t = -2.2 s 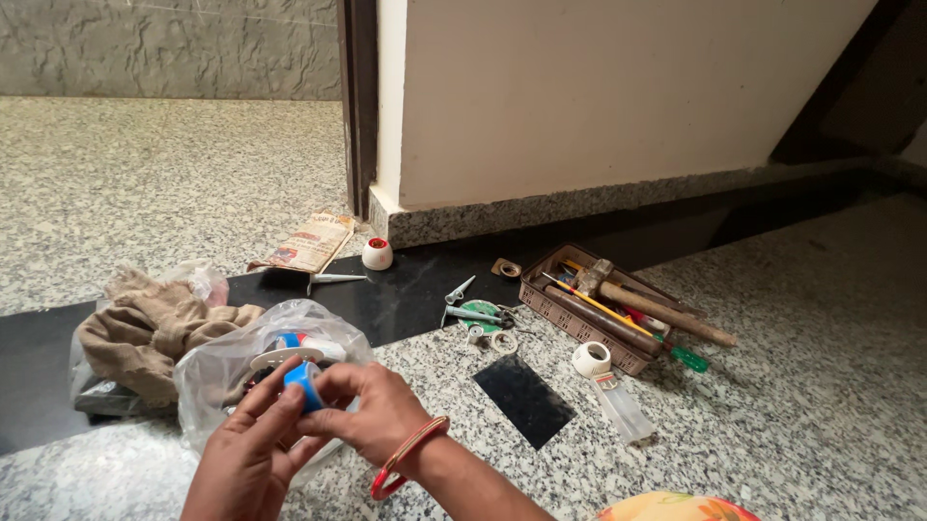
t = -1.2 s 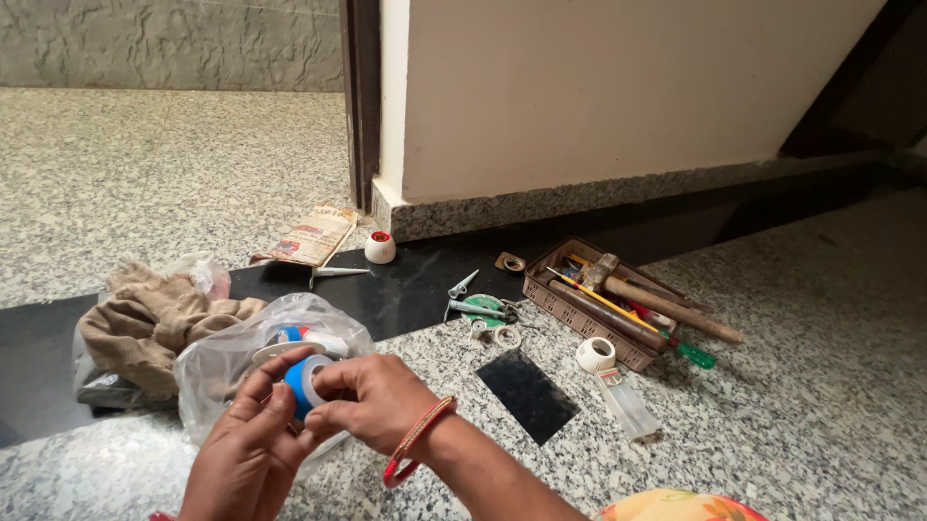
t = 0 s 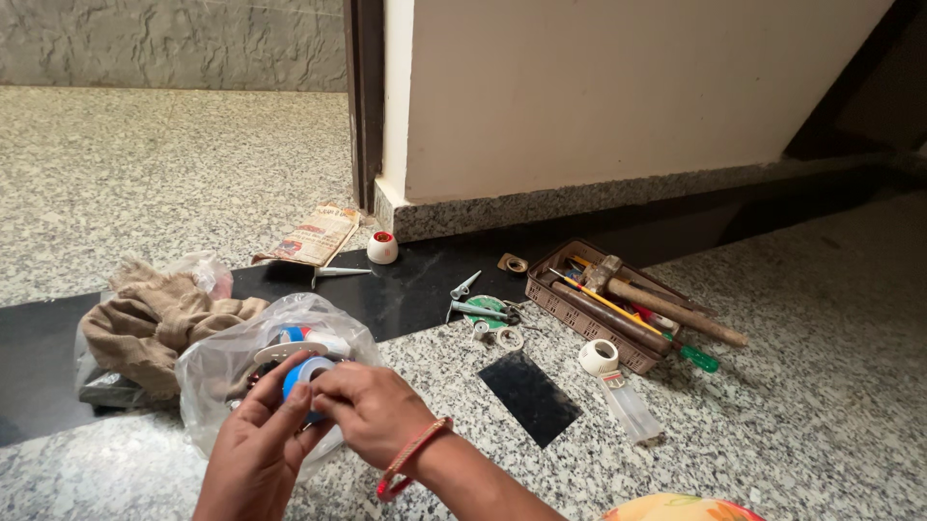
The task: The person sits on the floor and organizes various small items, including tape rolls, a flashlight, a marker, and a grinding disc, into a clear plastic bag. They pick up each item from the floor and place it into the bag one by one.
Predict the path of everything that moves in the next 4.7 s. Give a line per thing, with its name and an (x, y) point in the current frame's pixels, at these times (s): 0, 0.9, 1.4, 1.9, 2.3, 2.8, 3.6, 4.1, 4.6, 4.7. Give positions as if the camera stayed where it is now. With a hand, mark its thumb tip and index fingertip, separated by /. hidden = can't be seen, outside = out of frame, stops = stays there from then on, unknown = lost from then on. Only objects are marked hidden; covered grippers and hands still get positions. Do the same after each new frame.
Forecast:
blue and white tape roll: (307, 384) (309, 394) (315, 394) (327, 355) (250, 406) (237, 430) (221, 437) hidden hidden hidden
clear plastic bag: (267, 362) (267, 362) (267, 362) (267, 362) (264, 384) (274, 396) (268, 382) (290, 367) stops
left hand: (298, 390)/(309, 357) (307, 399)/(311, 382) (307, 403)/(311, 390) (222, 399)/(201, 392) (219, 451)/(184, 412) (223, 473)/(193, 428) (210, 447)/(165, 390) (271, 376)/(248, 349) (482, 313)/(464, 289) (509, 305)/(492, 285)
right hand: (316, 400)/(315, 402) (327, 380)/(324, 381) (331, 373)/(326, 382) (335, 355)/(349, 347) (261, 392)/(278, 369) (295, 397)/(293, 380) (226, 448)/(233, 433) (420, 335)/(418, 330) (614, 302)/(602, 302) (629, 302)/(616, 303)

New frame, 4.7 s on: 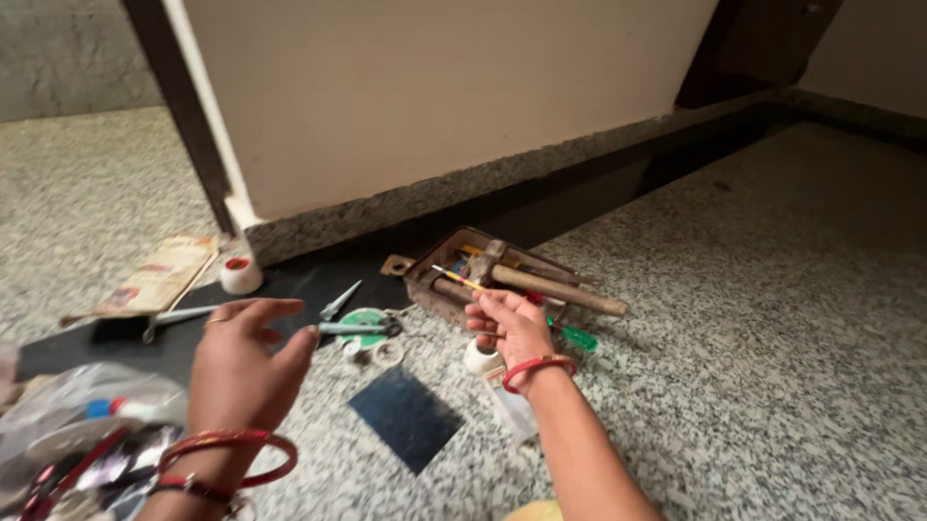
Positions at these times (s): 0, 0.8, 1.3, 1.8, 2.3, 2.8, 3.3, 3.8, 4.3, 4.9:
white vented bulb housing: (479, 356) (489, 340) (468, 333) (443, 352) stops
small round metal fitting: (355, 352) (355, 352) (355, 352) (355, 349) (356, 347) (351, 327) (391, 336) (371, 353) (373, 381) outside
left hand: (310, 332)/(293, 309) (472, 353)/(484, 330) (464, 354)/(462, 344) (376, 342)/(378, 319) (371, 349)/(354, 341) (338, 319)/(356, 333) (367, 330)/(390, 341) (173, 360)/(203, 372) outside (6, 479)/outside
right hand: (485, 294)/(477, 295) (541, 278)/(533, 279) (525, 273)/(517, 276) (492, 279)/(483, 282) (455, 298)/(451, 303) (399, 330)/(405, 313) (385, 346)/(396, 317) (361, 359)/(366, 336) (366, 382)/(369, 365) (4, 476)/(35, 439)

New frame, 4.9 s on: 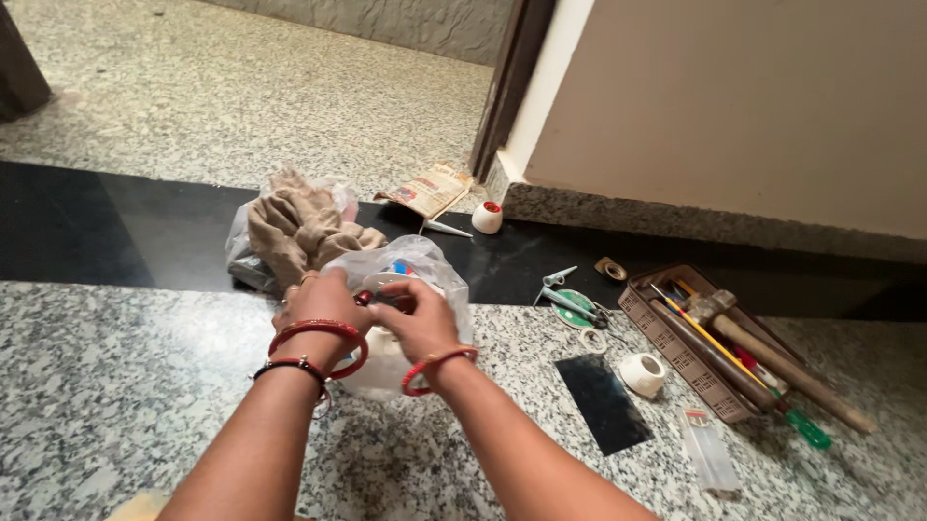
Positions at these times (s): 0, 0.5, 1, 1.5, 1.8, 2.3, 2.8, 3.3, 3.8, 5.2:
clear plastic bag: (394, 316) (387, 316) (427, 301) (427, 301) (427, 301) (427, 301) (427, 301) (376, 320) (368, 336) (387, 316)
gray spike with metal hook: (568, 304) (568, 304) (568, 304) (568, 304) (568, 304) (562, 319) (541, 295) (392, 303) (403, 320) (349, 314)
left hand: (375, 314)/(348, 286) (350, 308)/(342, 265) (405, 280)/(406, 261) (547, 270)/(545, 257) (545, 296)/(544, 279) (529, 321)/(528, 305) (413, 326)/(404, 304) (327, 324)/(326, 299) (334, 323)/(333, 274) (316, 316)/(309, 250)
right hand: (375, 311)/(386, 295) (357, 309)/(368, 293) (494, 286)/(491, 282) (620, 283)/(618, 281) (586, 326)/(586, 315) (563, 343)/(570, 332) (546, 318)/(551, 323) (412, 329)/(414, 337) (425, 330)/(434, 336) (480, 262)/(477, 280)

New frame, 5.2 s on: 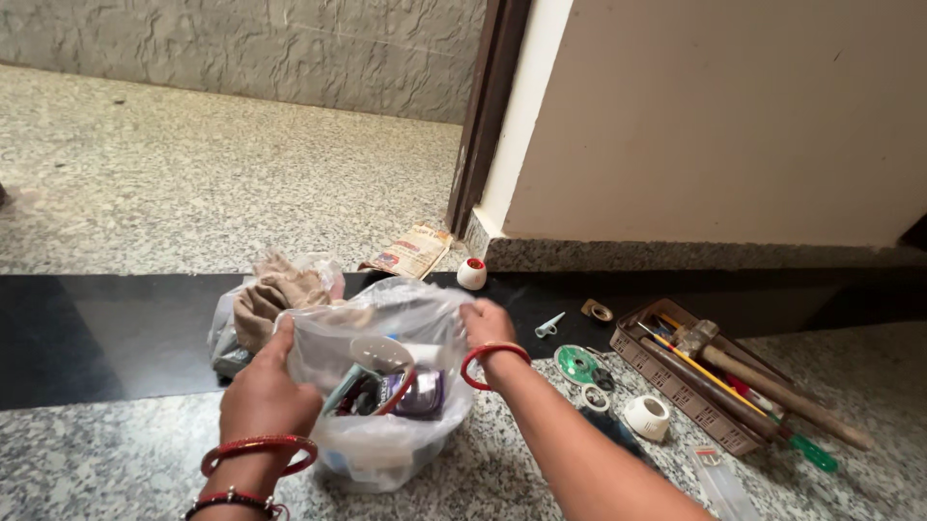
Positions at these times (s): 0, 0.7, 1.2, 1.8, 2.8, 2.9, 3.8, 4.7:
clear plastic bag: (380, 384) (380, 392) (383, 387) (380, 381) (366, 349) stops
gray spike with metal hook: (549, 324) (549, 324) (549, 324) (549, 324) (549, 324) (549, 324) (558, 325) (532, 359)
left hand: (304, 393)/(289, 323) (332, 405)/(301, 332) (331, 395)/(297, 331) (321, 392)/(293, 318) (531, 340)/(526, 313) (555, 346)/(552, 319) (546, 356)/(539, 315) (519, 384)/(514, 379)
right hand: (461, 308)/(460, 327) (451, 356)/(448, 380) (441, 336)/(436, 343) (454, 300)/(448, 305) (628, 308)/(625, 314) (649, 315)/(645, 320) (662, 354)/(658, 356) (632, 349)/(626, 351)

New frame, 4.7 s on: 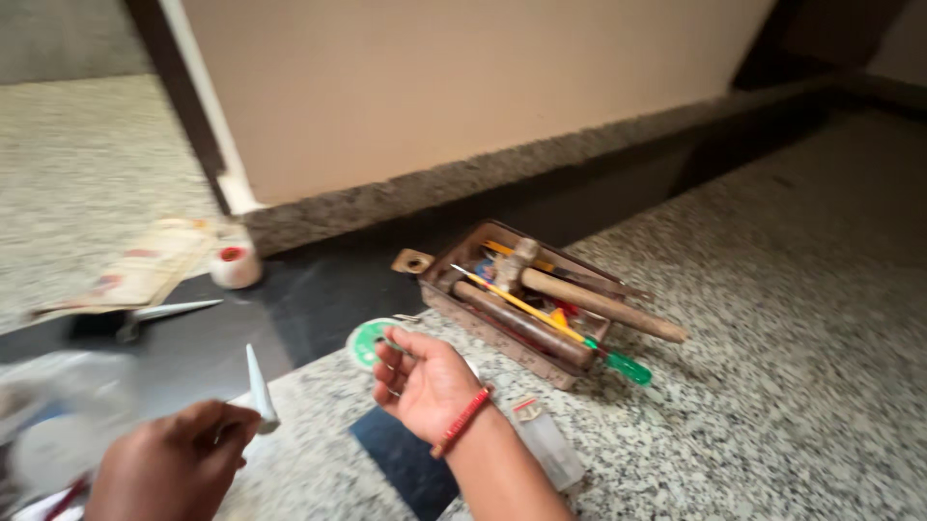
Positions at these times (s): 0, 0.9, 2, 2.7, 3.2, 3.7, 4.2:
gray spike with metal hook: (259, 391) outside outside outside outside outside outside
gray spike with metal hook: (177, 308) (177, 308) (177, 308) (180, 305) (165, 305) (227, 332) (415, 408)
left hand: (243, 433)/(246, 424) outside outside outside outside outside (152, 514)/(194, 506)
right hand: (397, 334)/(392, 338) (113, 474)/(115, 467) (143, 326)/(156, 319) (130, 348)/(143, 324) (158, 298)/(180, 279) (227, 324)/(246, 321) (434, 397)/(430, 402)

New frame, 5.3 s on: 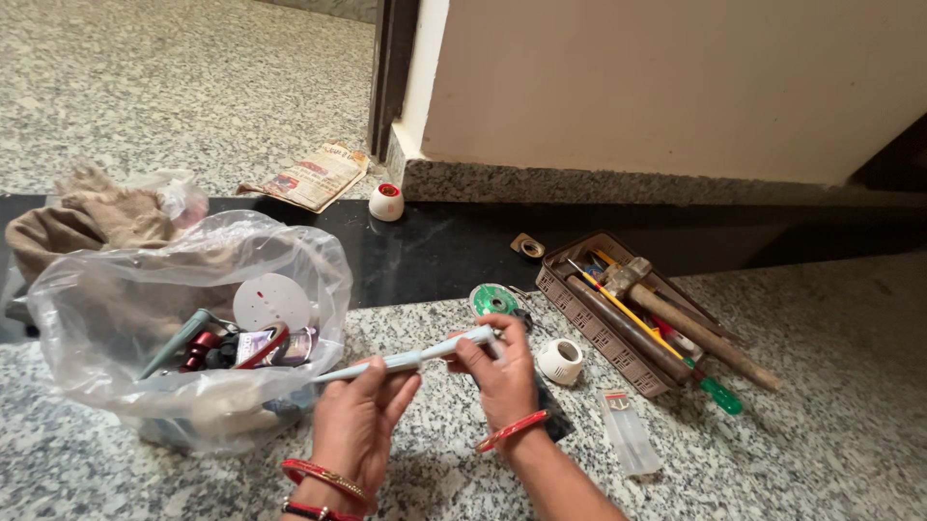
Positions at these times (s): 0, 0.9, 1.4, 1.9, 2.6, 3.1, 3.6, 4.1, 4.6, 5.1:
clear plastic bag: (191, 330) (191, 330) (191, 330) (191, 330) (256, 316) (265, 322) (273, 330) (270, 314) (270, 314) hidden
gray spike with metal hook: (369, 368) (328, 337) (414, 352) (456, 305) (242, 321) (237, 318) (232, 324) (232, 324) (232, 324) hidden
gray spike with metal hook: (452, 344) (393, 320) (459, 333) (487, 298) (244, 316) (238, 315) (236, 320) (236, 320) (236, 320) hidden
left hand: (373, 359)/(387, 361) (360, 327)/(356, 328) (422, 358)/(414, 347) (264, 333)/(235, 312) (180, 356)/(142, 290) (159, 360)/(140, 293) (176, 358)/(146, 296) (274, 323)/(238, 281) (456, 383)/(441, 341) (541, 352)/(529, 319)
right hand: (462, 340)/(476, 320) (445, 345)/(444, 322) (461, 347)/(477, 322) (494, 310)/(528, 286) (253, 322)/(267, 312) (264, 309)/(297, 282) (286, 292)/(320, 252) (468, 319)/(466, 306) (632, 328)/(614, 322) (621, 311)/(604, 310)

